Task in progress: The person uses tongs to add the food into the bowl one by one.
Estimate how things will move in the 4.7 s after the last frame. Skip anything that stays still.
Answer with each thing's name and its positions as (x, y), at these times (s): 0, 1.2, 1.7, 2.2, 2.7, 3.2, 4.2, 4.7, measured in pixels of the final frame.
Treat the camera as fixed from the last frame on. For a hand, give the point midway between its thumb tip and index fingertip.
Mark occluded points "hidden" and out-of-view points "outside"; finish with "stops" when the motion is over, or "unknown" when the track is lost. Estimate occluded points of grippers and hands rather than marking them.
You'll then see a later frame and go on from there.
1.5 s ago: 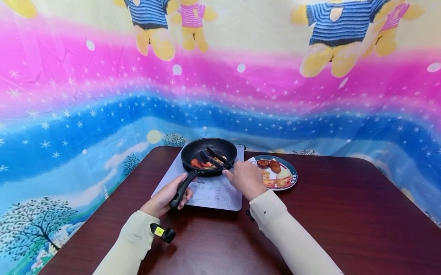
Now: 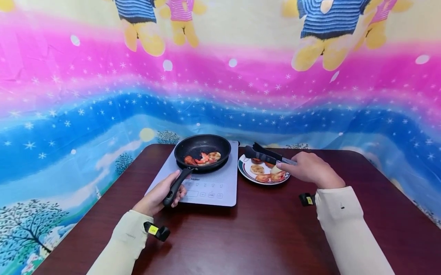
black and steel tongs: (267, 156) (269, 161) (268, 162) (267, 162) (266, 161) (266, 156) (237, 156) (232, 158)
small browned chicken piece: (256, 160) (256, 160) (257, 158) (257, 159) (256, 158) (255, 153) (221, 148) (219, 151)
right hand: (286, 170) (282, 171) (279, 172) (279, 170) (280, 168) (279, 163) (252, 165) (247, 167)

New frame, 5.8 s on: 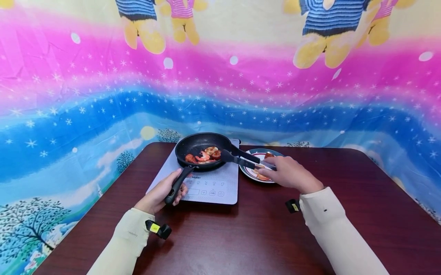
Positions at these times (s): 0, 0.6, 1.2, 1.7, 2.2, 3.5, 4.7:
black and steel tongs: (245, 159) (260, 165) (267, 165) stops
right hand: (263, 167) (278, 170) (285, 172) stops

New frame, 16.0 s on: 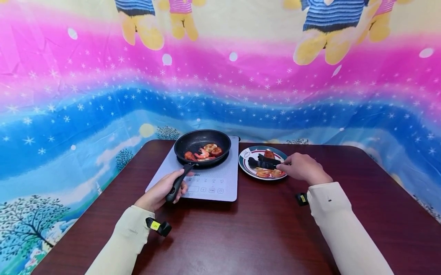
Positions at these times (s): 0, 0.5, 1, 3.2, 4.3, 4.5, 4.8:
black and steel tongs: (266, 163) (264, 163) (262, 158) (233, 155) (278, 151) (280, 153) (282, 157)
lotus root slice: (254, 165) (255, 168) (253, 163) (212, 152) stops
right hand: (282, 168) (279, 173) (278, 163) (250, 169) (296, 161) (298, 162) (299, 168)

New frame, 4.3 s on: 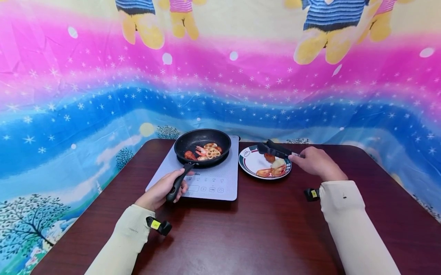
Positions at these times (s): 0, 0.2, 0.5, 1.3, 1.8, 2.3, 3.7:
black and steel tongs: (278, 150) (280, 153) (282, 157) (278, 158) (277, 158) (277, 158) (269, 159)
reddish-brown chicken wing: (269, 157) (269, 157) (269, 157) (269, 154) (264, 155) (259, 156) (251, 158)
right hand: (296, 160) (298, 161) (299, 167) (294, 167) (295, 168) (293, 167) (287, 168)

